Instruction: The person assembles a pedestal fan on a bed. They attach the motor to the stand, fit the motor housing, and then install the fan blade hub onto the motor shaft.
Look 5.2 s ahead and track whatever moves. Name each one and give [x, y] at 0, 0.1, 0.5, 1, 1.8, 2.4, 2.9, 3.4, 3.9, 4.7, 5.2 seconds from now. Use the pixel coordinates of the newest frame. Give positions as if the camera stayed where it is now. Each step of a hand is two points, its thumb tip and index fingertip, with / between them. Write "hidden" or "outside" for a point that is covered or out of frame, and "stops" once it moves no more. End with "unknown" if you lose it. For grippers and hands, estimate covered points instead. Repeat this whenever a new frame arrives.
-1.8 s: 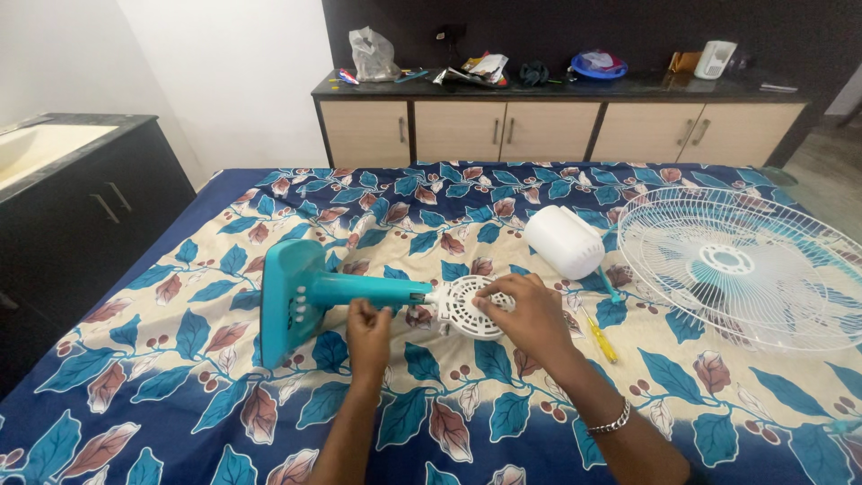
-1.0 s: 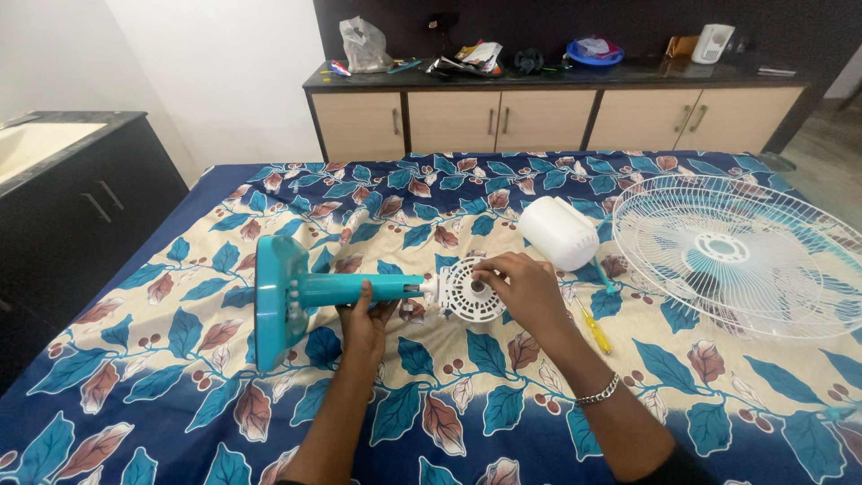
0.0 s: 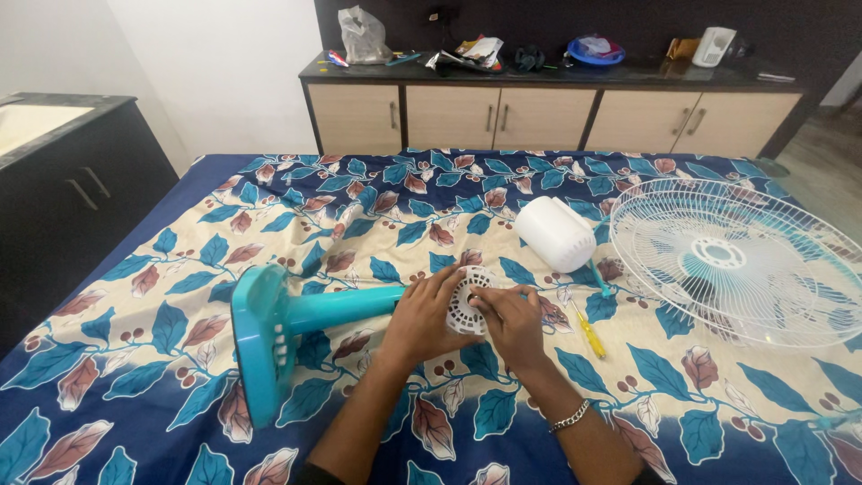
left hand: [482, 343]/[460, 270] [478, 346]/[460, 276] [475, 346]/[459, 282] [478, 340]/[457, 284] [477, 343]/[457, 282] [477, 340]/[465, 289] [469, 323]/[467, 286] [462, 311]/[468, 290] [471, 321]/[470, 300] [468, 318]/[468, 300] [467, 314]/[468, 300]
right hand: [474, 304]/[473, 290] [474, 310]/[475, 298] [472, 318]/[478, 306] [473, 318]/[476, 308] stops

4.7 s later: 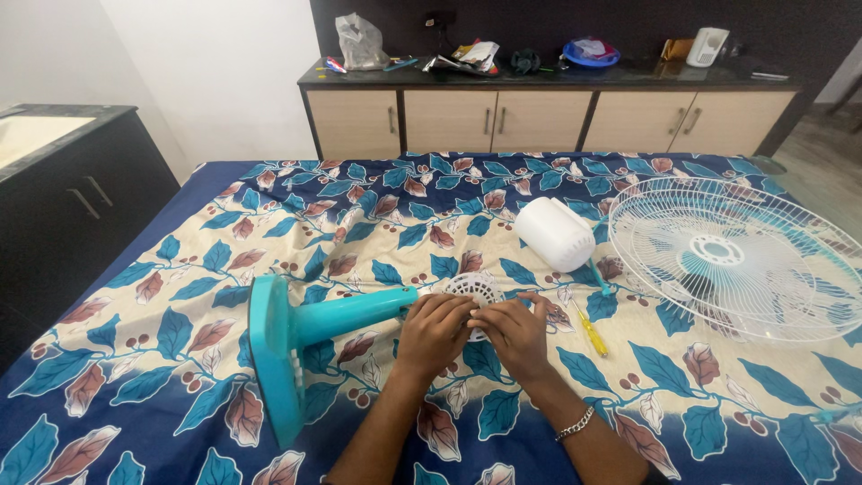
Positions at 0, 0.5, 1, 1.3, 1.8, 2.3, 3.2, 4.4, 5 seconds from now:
right hand: [475, 324]/[473, 316] [473, 324]/[476, 315] [472, 325]/[477, 315] [487, 319]/[496, 296] [464, 358]/[499, 278] [464, 354]/[504, 276] [466, 350]/[503, 277] [464, 350]/[497, 281] [465, 349]/[493, 280]

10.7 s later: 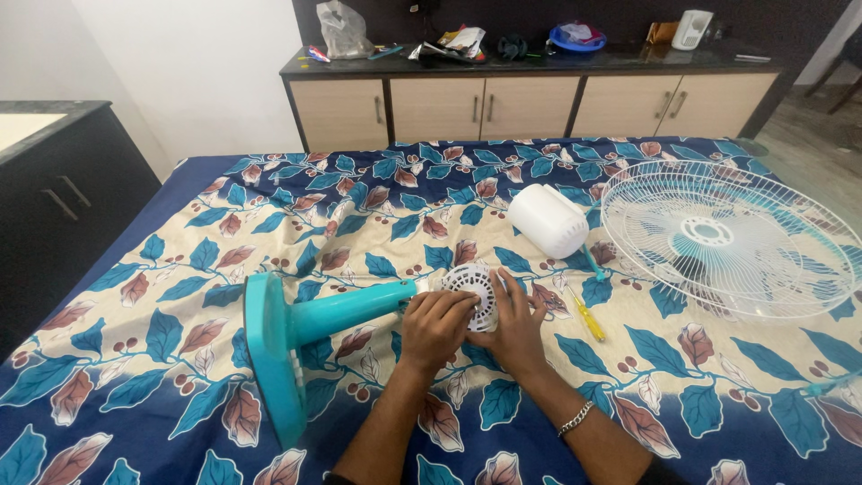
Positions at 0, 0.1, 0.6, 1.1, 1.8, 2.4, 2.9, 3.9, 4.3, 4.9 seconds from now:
small metal screw: hidden hidden hidden hidden hidden hidden hidden hidden [546, 269] [489, 289]
right hand: [462, 335]/[494, 274] [461, 335]/[493, 274] [461, 336]/[493, 274] [464, 338]/[493, 273] [464, 343]/[495, 274] [463, 339]/[494, 272] [516, 284]/[524, 259] [545, 296]/[549, 288] [525, 270]/[520, 266] [494, 298]/[492, 285]

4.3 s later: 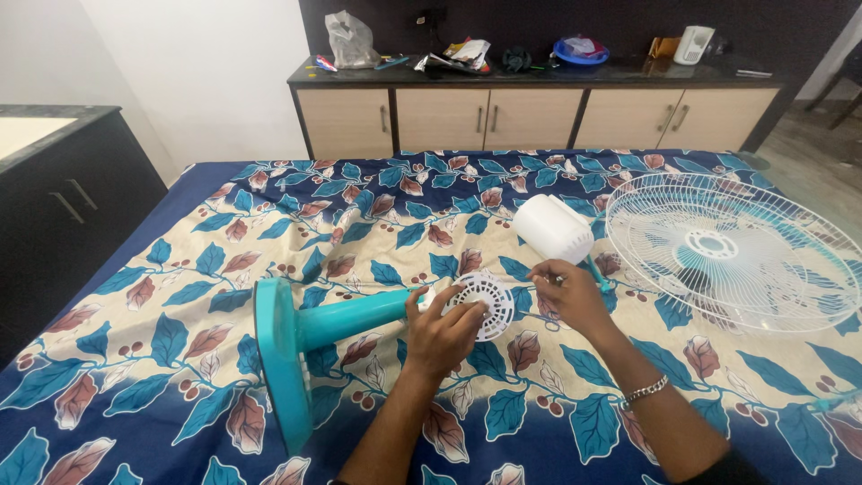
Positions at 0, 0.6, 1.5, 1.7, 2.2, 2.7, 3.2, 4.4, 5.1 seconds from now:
small metal screw: [552, 279] [496, 297] hidden hidden hidden hidden hidden hidden hidden
right hand: [531, 279]/[527, 275] [501, 307]/[499, 293] [484, 297]/[477, 287] [482, 302]/[479, 290] [483, 301]/[481, 289] [486, 297]/[488, 287] [485, 298]/[487, 287] [481, 299]/[478, 283] [482, 301]/[485, 288]

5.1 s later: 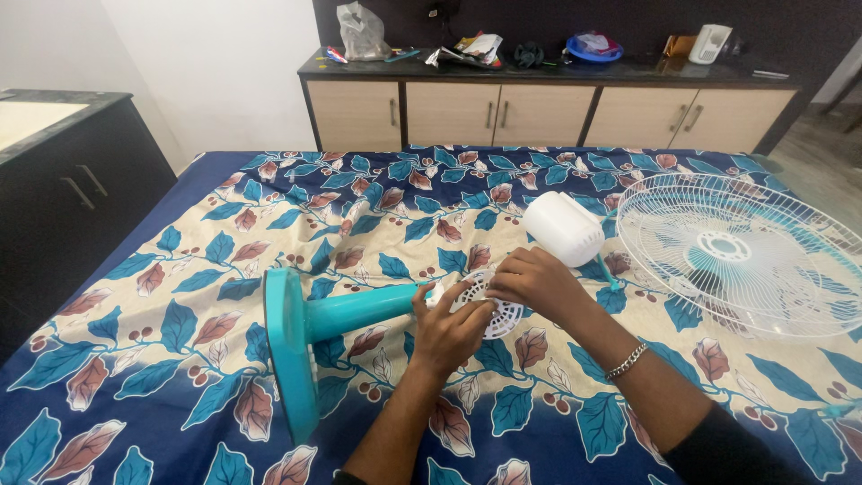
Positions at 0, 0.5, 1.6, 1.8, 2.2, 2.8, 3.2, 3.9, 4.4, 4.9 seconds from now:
yellow screwdriver: hidden hidden hidden hidden hidden [605, 327] [601, 322] [550, 278] [513, 289] [509, 288]
right hand: [492, 298]/[495, 285] [491, 298]/[496, 285] [495, 301]/[487, 288] [490, 298]/[494, 285] [494, 301]/[490, 288] [570, 268]/[577, 266] [589, 332]/[600, 323] [542, 284]/[547, 272] [506, 296]/[518, 277] [499, 297]/[511, 270]

